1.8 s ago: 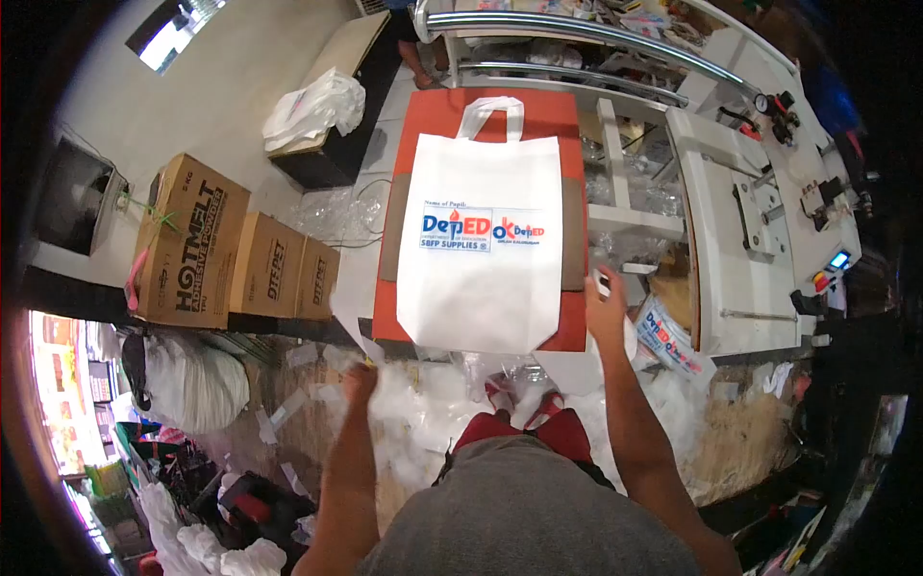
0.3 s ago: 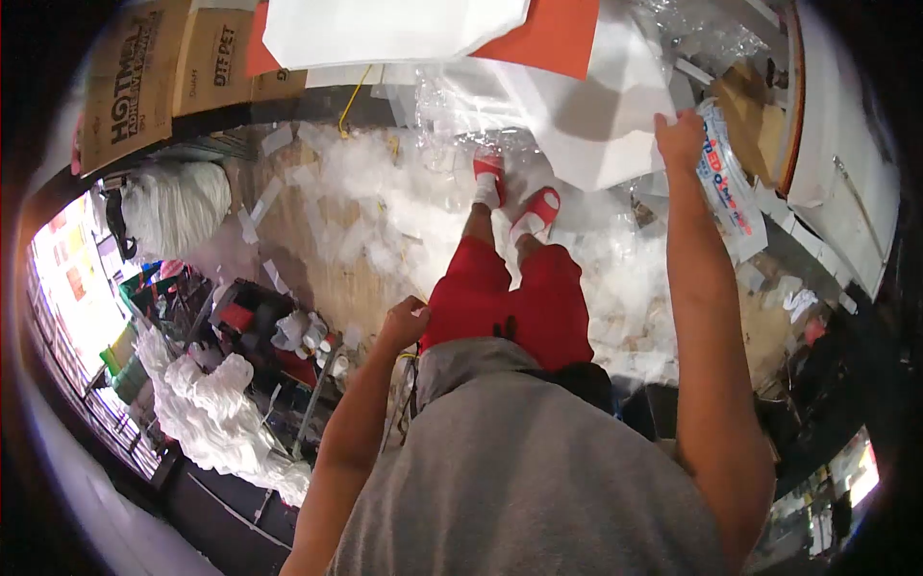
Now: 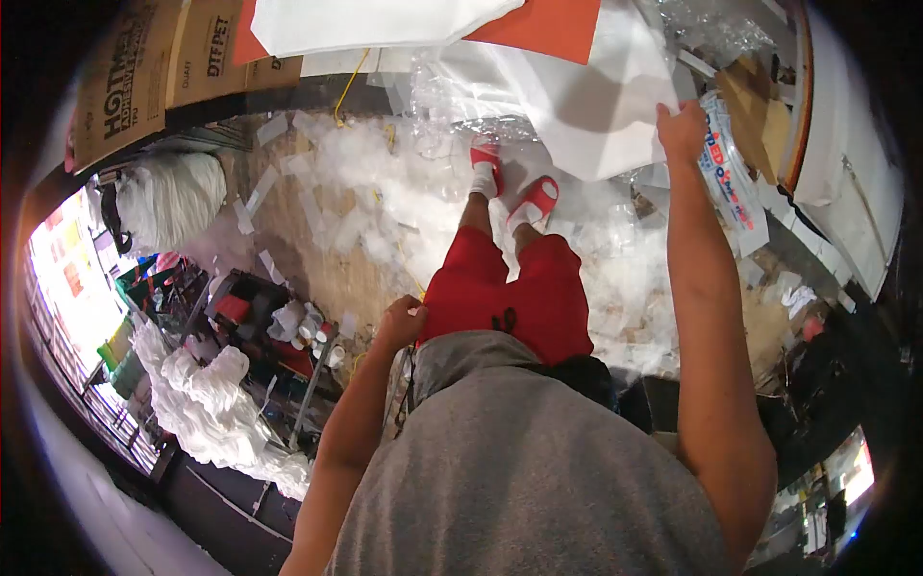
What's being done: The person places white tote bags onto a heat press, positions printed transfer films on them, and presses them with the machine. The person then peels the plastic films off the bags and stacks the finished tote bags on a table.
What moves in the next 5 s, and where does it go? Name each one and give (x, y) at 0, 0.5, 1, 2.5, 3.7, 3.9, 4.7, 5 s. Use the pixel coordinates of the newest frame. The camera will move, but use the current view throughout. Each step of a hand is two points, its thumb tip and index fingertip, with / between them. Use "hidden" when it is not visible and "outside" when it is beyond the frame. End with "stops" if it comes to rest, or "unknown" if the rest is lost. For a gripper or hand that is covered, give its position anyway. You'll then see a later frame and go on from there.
white tote bag: (588, 89) (593, 86) (611, 115) outside outside outside outside outside
left hand: (423, 305)/(418, 303) (487, 240)/(477, 237) (530, 193)/(518, 182) (245, 6)/outside outside outside (288, 165)/(284, 160) (387, 217)/(380, 208)
right hand: (659, 101)/(683, 98) (678, 101)/(683, 104) (696, 181)/(715, 153) outside outside outside (731, 262)/(729, 263) (737, 241)/(739, 249)

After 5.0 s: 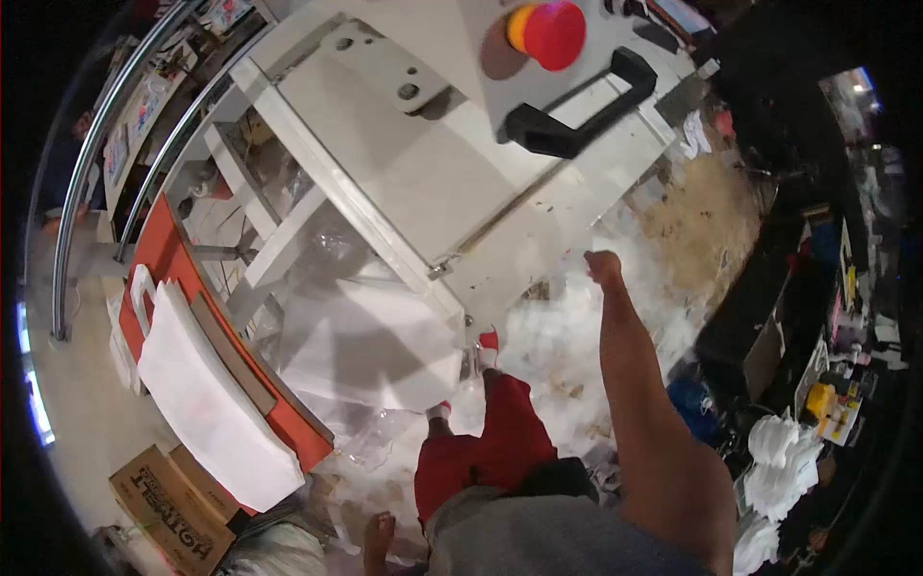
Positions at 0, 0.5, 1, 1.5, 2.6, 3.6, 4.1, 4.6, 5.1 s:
printed DepED transfer film: (557, 258) (572, 248) (540, 269) (569, 250) (569, 247) (634, 335) (492, 440) (202, 432) (200, 419)
left hand: (390, 514)/(384, 511) (384, 476)/(381, 473) (420, 433)/(413, 426) (441, 424)/(434, 419) (611, 260)/(568, 233) (549, 279)/(537, 262) (429, 473)/(410, 438) (191, 482)/(174, 474) (193, 459)/(182, 450)
right hand: (583, 250)/(593, 250) (615, 243)/(614, 245) (559, 249)/(554, 247) (612, 254)/(614, 242) (634, 271)/(630, 261) (680, 372)/(677, 362) (580, 441)/(572, 428) (210, 425)/(192, 395) (211, 453)/(190, 436)

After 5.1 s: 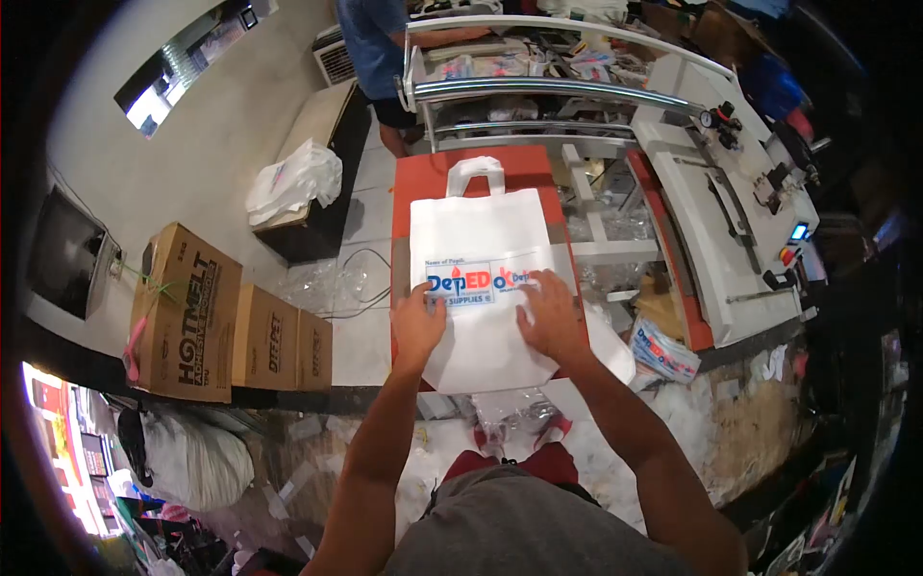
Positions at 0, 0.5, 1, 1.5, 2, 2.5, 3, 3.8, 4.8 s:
sliding heat press head: (738, 223) (738, 223) (738, 223) (738, 223) (738, 223) (742, 224) (703, 215) (518, 248) (460, 256)
left hand: (442, 298)/(430, 284) (438, 324)/(432, 302) (438, 323)/(433, 300) (437, 323)/(432, 299) (361, 364)/(349, 351) (384, 462)/(381, 463) (393, 470)/(389, 470) (488, 511)/(487, 511) (566, 543)/(563, 544)
right hand: (524, 303)/(530, 278) (518, 312)/(525, 284) (518, 312)/(527, 283) (518, 312)/(527, 282) (708, 291)/(712, 280) (765, 265)/(768, 269) (733, 278)/(737, 280) (576, 332)/(567, 311) (722, 366)/(718, 362)

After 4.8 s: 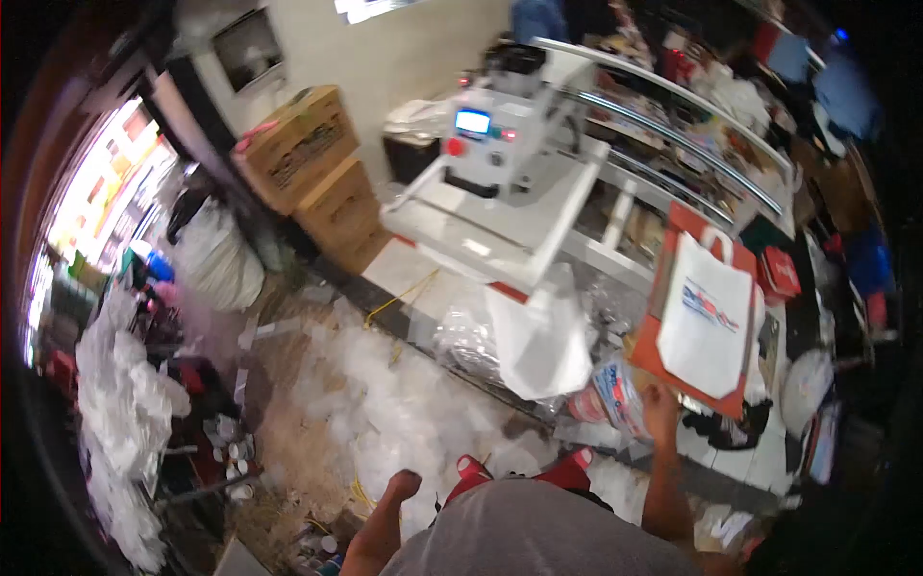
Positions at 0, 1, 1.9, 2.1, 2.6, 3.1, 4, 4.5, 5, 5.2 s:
white tote bag: hidden hidden (546, 330) (542, 332) (534, 333) (533, 318) (597, 391) (712, 364) (810, 237) (734, 311)
clear transfer film: (710, 308) (721, 311) (549, 449) (549, 449) hidden hidden hidden hidden hidden hidden
left hand: (416, 479)/(414, 480) (728, 307)/(722, 305) (512, 384)/(504, 383) (514, 349)/(499, 344) (502, 352)/(488, 353) (498, 351)/(487, 349) (554, 412)/(549, 407) (613, 289)/(607, 281) (734, 227)/(739, 205) (676, 307)/(675, 294)
right hand: (645, 382)/(645, 379) (744, 355)/(757, 347) (740, 355)/(749, 348) (739, 354)/(748, 347) (742, 352)/(753, 344) (742, 354)/(753, 346) (628, 413)/(606, 420) (734, 371)/(729, 362) (823, 307)/(826, 292) (744, 348)/(742, 340)

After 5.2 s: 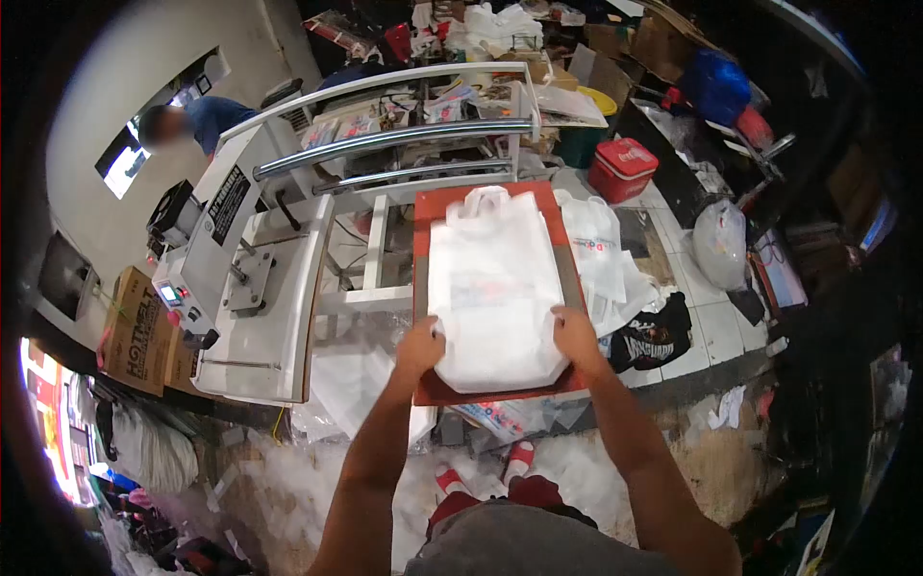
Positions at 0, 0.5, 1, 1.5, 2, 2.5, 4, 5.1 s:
left hand: (435, 325)/(431, 309) (446, 338)/(440, 319) (440, 345)/(430, 334) (442, 341)/(432, 333) (441, 344)/(433, 336) (413, 481)/(470, 466) (408, 508)/(402, 511) (455, 282)/(443, 273)
right hand: (560, 309)/(554, 300) (565, 321)/(565, 309) (562, 335)/(573, 321) (560, 336)/(573, 321) (558, 339)/(570, 324) (571, 397)/(572, 401) (493, 398)/(499, 385) (546, 299)/(551, 279)

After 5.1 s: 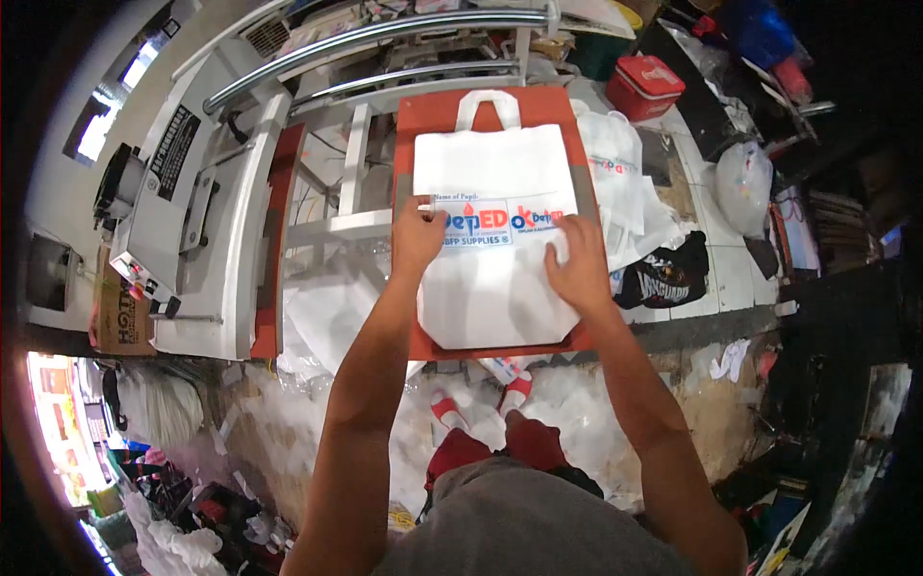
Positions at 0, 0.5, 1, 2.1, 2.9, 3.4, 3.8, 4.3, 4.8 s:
sliding heat press head: (180, 233) (180, 233) (180, 233) (180, 233) (188, 225) (228, 247) (365, 235) (460, 216) (389, 183)
left hand: (442, 211)/(427, 198) (446, 248)/(435, 216) (447, 261)/(439, 234) (361, 278)/(356, 264) (188, 295)/(180, 294) (261, 358)/(245, 330) (284, 413)/(283, 409) (330, 420)/(328, 417) (282, 401)/(287, 394)
right hand: (558, 241)/(566, 216) (542, 259)/(548, 232) (543, 259)/(549, 231) (602, 262)/(614, 238) (654, 375)/(657, 371) (310, 357)/(298, 335) (345, 322)/(358, 310) (449, 317)/(462, 306) (434, 306)/(446, 292)

